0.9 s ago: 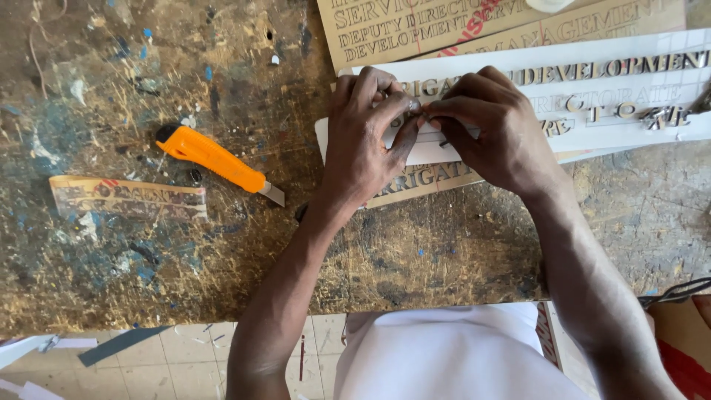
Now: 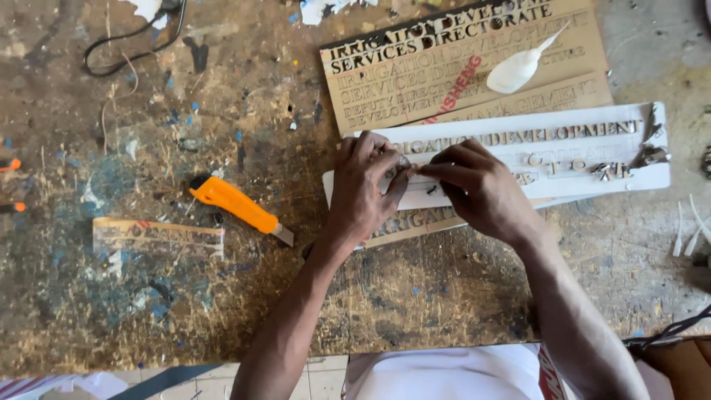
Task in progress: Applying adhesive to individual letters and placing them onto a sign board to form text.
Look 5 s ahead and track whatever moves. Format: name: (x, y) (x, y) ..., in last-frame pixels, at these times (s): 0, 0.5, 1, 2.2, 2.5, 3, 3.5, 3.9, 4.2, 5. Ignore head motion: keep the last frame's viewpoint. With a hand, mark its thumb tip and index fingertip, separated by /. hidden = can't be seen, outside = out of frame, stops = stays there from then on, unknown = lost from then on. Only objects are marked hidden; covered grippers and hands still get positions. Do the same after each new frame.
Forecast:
left hand: (408, 173)/(401, 172) (408, 172)/(401, 171) (404, 166)/(401, 168) (408, 178)/(405, 167) (410, 179)/(405, 158) (407, 165)/(403, 158) (406, 167)/(403, 163) stops
right hand: (442, 176)/(419, 176) (440, 176)/(419, 181) (441, 174)/(420, 182) (423, 171)/(415, 164) (419, 171)/(414, 164) (425, 164)/(415, 160) (434, 173)/(418, 176) (431, 175)/(418, 179) (441, 175)/(420, 179) (540, 120)/(532, 107)

